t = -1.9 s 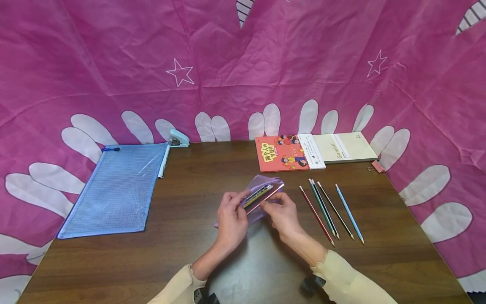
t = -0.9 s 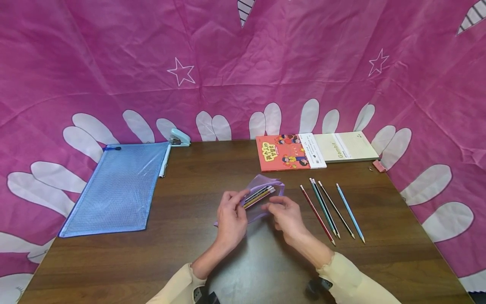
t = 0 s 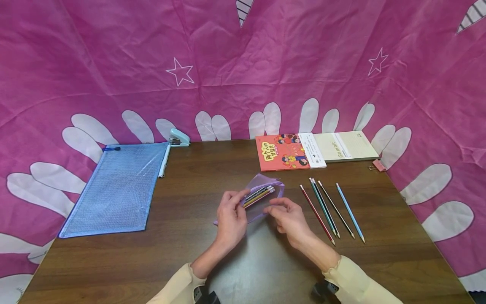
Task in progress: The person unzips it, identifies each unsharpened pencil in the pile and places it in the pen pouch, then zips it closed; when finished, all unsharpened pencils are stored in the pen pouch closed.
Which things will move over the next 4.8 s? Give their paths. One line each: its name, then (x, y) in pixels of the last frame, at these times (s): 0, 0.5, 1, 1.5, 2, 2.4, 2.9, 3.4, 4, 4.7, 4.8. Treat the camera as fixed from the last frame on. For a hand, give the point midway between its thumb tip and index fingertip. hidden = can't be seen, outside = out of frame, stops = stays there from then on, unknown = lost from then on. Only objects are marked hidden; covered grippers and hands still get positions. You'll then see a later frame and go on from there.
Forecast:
left hand: (242, 198) (242, 198) (241, 200) (242, 203) (242, 207) (244, 211) (244, 214) (222, 222) stops
right hand: (267, 207) (266, 209) (282, 200) (286, 190) (280, 189) (277, 189) (277, 191) stops

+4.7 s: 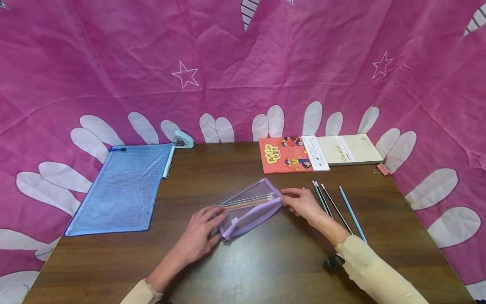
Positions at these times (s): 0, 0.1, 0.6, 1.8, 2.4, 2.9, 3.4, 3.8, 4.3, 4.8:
purple mesh pen pouch: (249, 209) (250, 208) (249, 204) (248, 200) (252, 199) stops
left hand: (223, 225) (223, 224) (220, 218) (217, 209) stops
right hand: (280, 195) (280, 195) (281, 195) (266, 200) (218, 216) (218, 215) (218, 213) (220, 211) (225, 211) (225, 211)

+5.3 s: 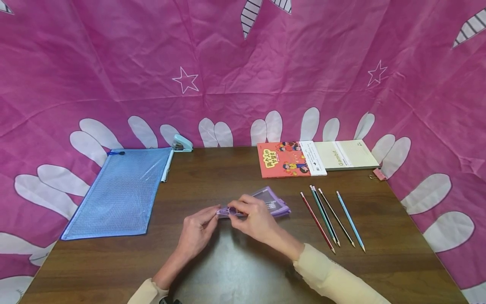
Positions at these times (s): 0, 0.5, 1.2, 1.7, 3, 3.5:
left hand: (216, 213) (218, 213) (214, 213) (211, 213) (207, 211) unknown
right hand: (226, 213) (231, 214) (247, 212) (258, 209) (284, 203) unknown

